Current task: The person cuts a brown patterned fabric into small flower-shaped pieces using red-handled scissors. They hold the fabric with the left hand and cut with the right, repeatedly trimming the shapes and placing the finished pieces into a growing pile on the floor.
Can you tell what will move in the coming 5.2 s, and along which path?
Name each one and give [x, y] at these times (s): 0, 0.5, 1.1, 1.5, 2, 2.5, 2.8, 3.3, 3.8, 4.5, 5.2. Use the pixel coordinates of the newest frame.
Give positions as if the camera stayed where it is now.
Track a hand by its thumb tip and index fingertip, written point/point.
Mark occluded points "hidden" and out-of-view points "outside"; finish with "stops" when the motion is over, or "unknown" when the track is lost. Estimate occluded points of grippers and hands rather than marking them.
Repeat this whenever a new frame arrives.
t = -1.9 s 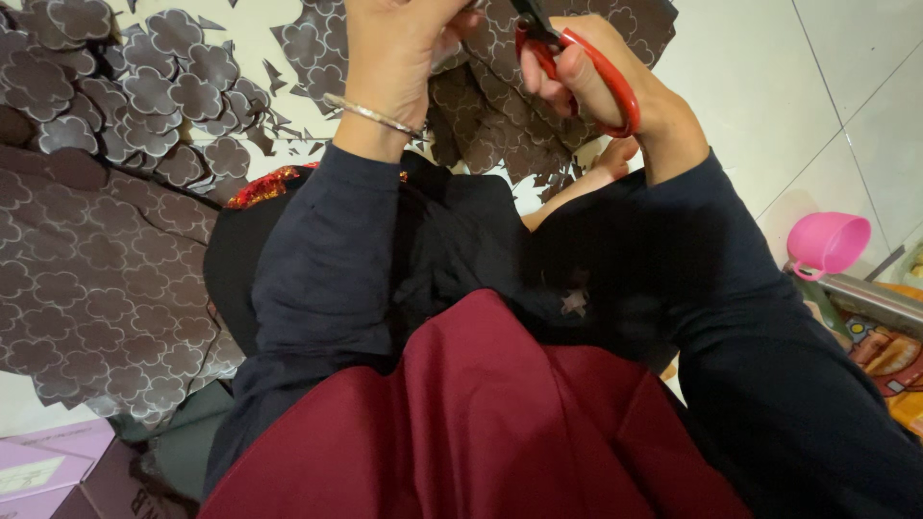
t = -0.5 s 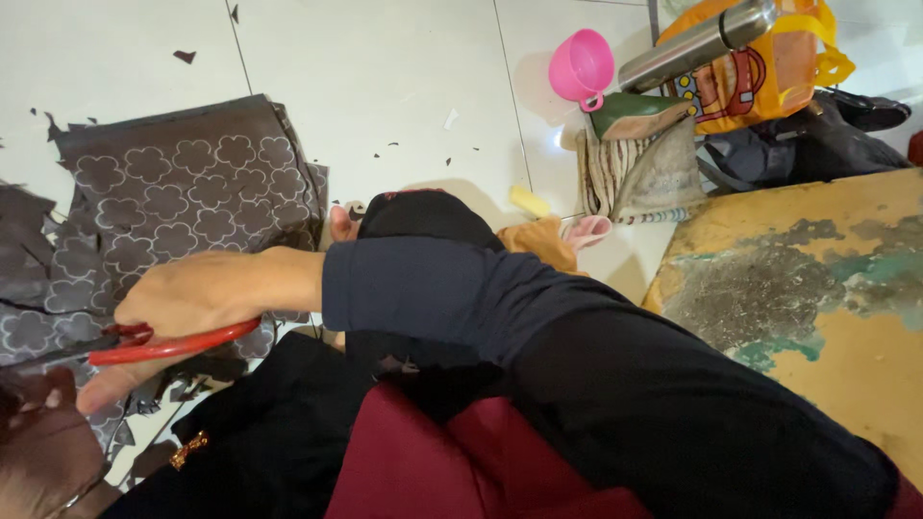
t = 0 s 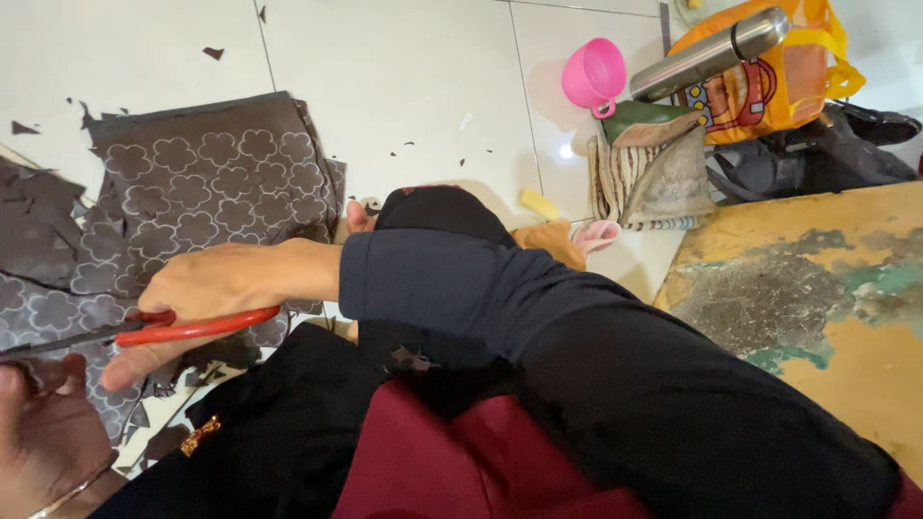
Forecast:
red-handled scissors: [144, 330] [178, 299] [127, 296] [116, 298] [129, 276] [117, 301] [105, 308] [120, 294] [156, 249] [193, 196] [211, 178]
small brown fabric flower piece: [40, 375] outside outside outside [7, 337] [21, 344] hidden hidden hidden hidden hidden
brown flower-patterned fabric sheet: [43, 314] [43, 314] [43, 314] [43, 314] [43, 314] [43, 314] [43, 314] [43, 314] [43, 314] [137, 287] [144, 283]
left hand: [14, 394]/[28, 393] outside outside outside [33, 319]/[26, 316] [40, 325]/[41, 324] [31, 327]/[40, 327] [46, 323]/[58, 323] outside [90, 364]/outside [51, 342]/[28, 356]
right hand: [149, 367]/[202, 339] [143, 355]/[176, 290] [108, 350]/[177, 290] [92, 345]/[180, 294] [123, 326]/[162, 287] [110, 353]/[164, 306] [86, 359]/[172, 308] [99, 338]/[193, 291] [79, 290]/[169, 272] [113, 203]/[163, 229] [123, 160]/[169, 196]

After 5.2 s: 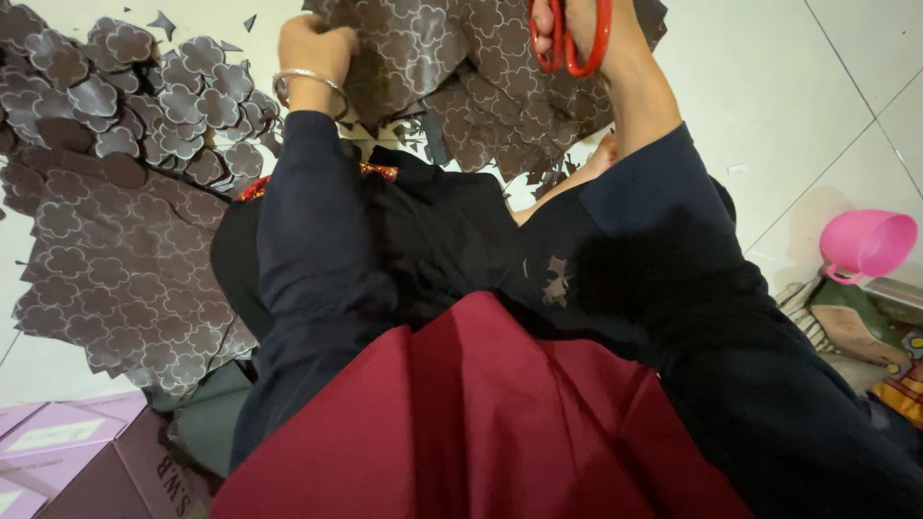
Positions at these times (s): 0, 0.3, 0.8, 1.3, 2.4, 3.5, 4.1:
red-handled scissors: [577, 32] [565, 26] [580, 21] [520, 12] [453, 36] [459, 32] [459, 27]
brown flower-patterned fabric sheet: [404, 50] [441, 21] [436, 17] outside outside outside outside
left hand: [346, 28]/[327, 22] [371, 6]/outside [435, 61]/[442, 69] outside outside outside outside
right hand: outside/[541, 15] outside/[520, 28] outside outside/[481, 18] [431, 56]/[438, 62] [450, 46]/[473, 78] [443, 42]/[476, 74]

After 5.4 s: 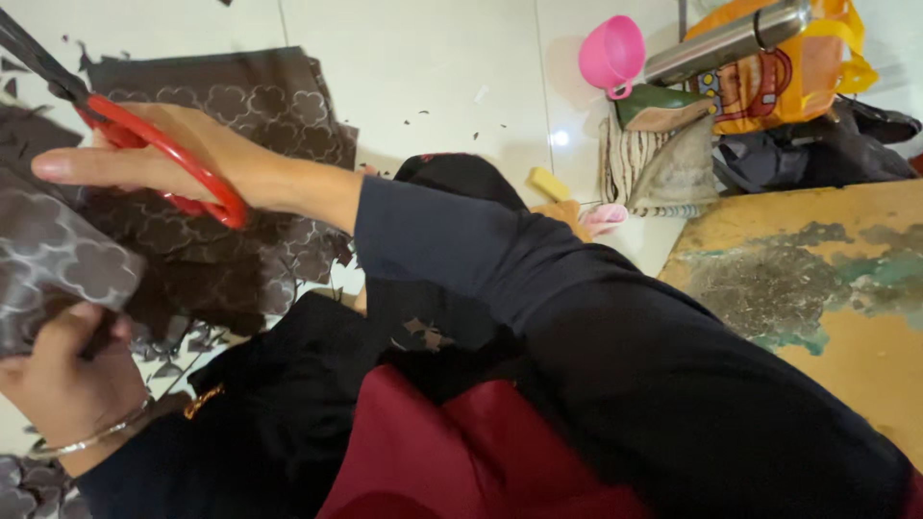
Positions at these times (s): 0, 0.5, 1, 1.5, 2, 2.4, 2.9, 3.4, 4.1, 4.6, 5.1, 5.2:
red-handled scissors: [113, 118] [124, 104] [124, 104] [114, 145] [110, 162] [102, 156] [117, 193] [152, 205] [221, 187] [190, 206] [161, 226] [156, 229]
brown flower-patterned fabric sheet: [50, 267] [86, 247] [52, 226] [48, 240] [47, 248] [21, 236] outside outside outside outside outside outside
left hand: [89, 320]/[93, 315] [114, 322]/[100, 289] [35, 340]/[81, 271] [70, 314]/[54, 277] [79, 298]/[50, 267] [34, 297]/[17, 276] outside outside outside outside outside outside
right hand: [60, 184]/[136, 184] [98, 177]/[127, 175] [82, 166]/[115, 159] [66, 191]/[108, 172] [62, 202]/[97, 173] [71, 220]/[124, 190] [108, 244]/[166, 205] [142, 258]/[187, 217] [221, 225]/[255, 189] [180, 249]/[218, 214] [145, 268]/[207, 238] [138, 272]/[207, 238]

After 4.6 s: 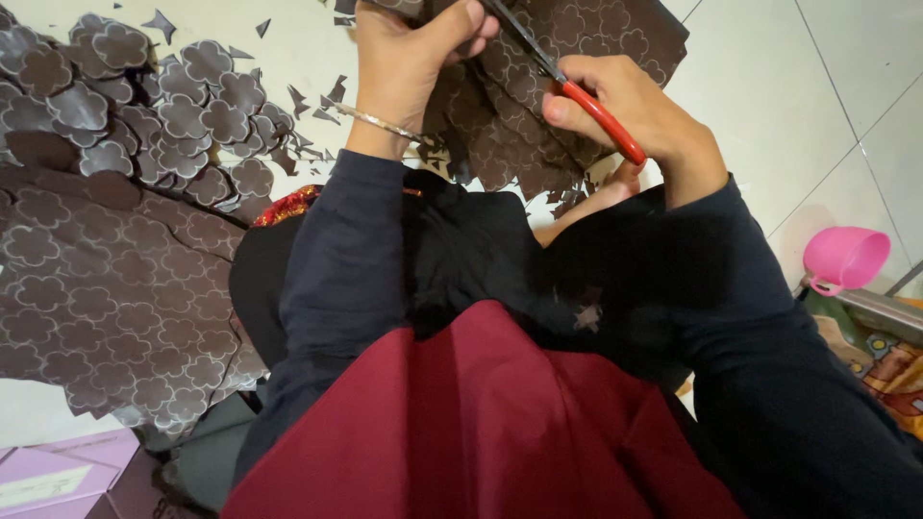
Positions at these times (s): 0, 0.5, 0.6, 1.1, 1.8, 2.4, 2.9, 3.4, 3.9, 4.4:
red-handled scissors: [571, 89] [566, 88] [564, 87] [563, 83] [572, 78] [578, 74] [585, 73] [570, 80] [576, 98] [589, 106]
brown flower-patterned fabric sheet: [404, 9] [408, 20] [407, 21] [408, 26] [468, 47] [466, 50] [464, 51] [442, 42] [457, 10] [464, 28]
left hand: [471, 0]/outside [482, 8]/[480, 7] [481, 6]/[479, 6] [477, 9]/[481, 10] [474, 16]/[483, 22] [473, 17]/[480, 30] [473, 25]/[478, 39] [482, 31]/[484, 29] [475, 53]/[464, 25] [468, 88]/[456, 22]
right hand: [543, 110]/[563, 109] [547, 107]/[553, 119] [548, 106]/[555, 119] [561, 102]/[569, 115] [566, 105]/[579, 113] [571, 103]/[585, 107] [561, 105]/[597, 105] [544, 103]/[562, 111] [565, 131]/[587, 124] [586, 147]/[611, 127]

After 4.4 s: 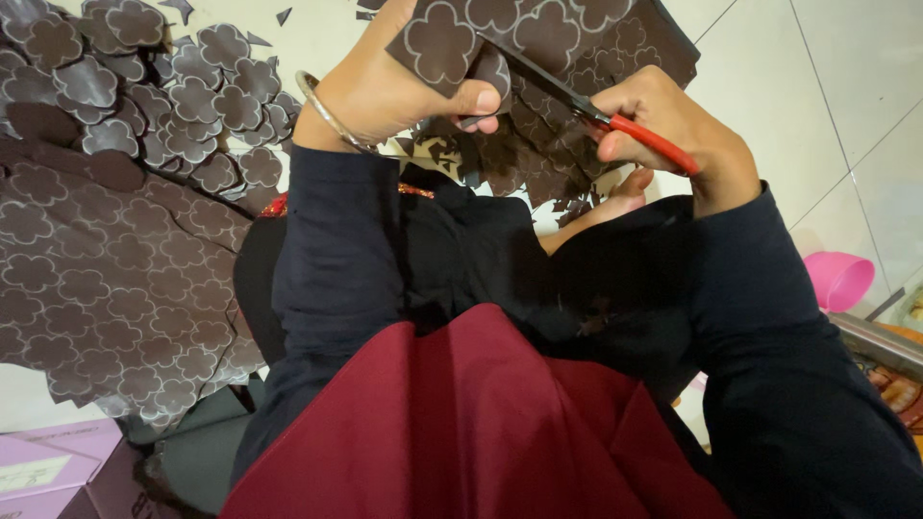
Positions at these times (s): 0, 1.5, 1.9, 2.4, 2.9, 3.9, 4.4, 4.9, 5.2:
red-handled scissors: [609, 121] [657, 104] [655, 105] [645, 107] [636, 109] [638, 61] [651, 69] [612, 86] [607, 90]
brown flower-patterned fabric sheet: [498, 36] hidden hidden hidden hidden [561, 34] [554, 90] [558, 46] [553, 39]
small brown fabric flower piece: hidden [498, 20] [523, 31] [533, 45] [527, 46] hidden hidden hidden hidden
left hand: [497, 95]/[489, 30] [500, 8]/outside [524, 37]/outside [533, 58]/outside [527, 61]/outside [531, 24]/[523, 7] [569, 39]/[568, 17] [550, 10]/[541, 22] [544, 10]/[534, 24]
right hand: [606, 161]/[626, 143] [664, 116]/[645, 154] [662, 116]/[639, 151] [659, 127]/[624, 150] [651, 135]/[630, 152] [593, 74]/[594, 81] [602, 67]/[595, 69] [620, 108]/[560, 95] [619, 120]/[555, 104]

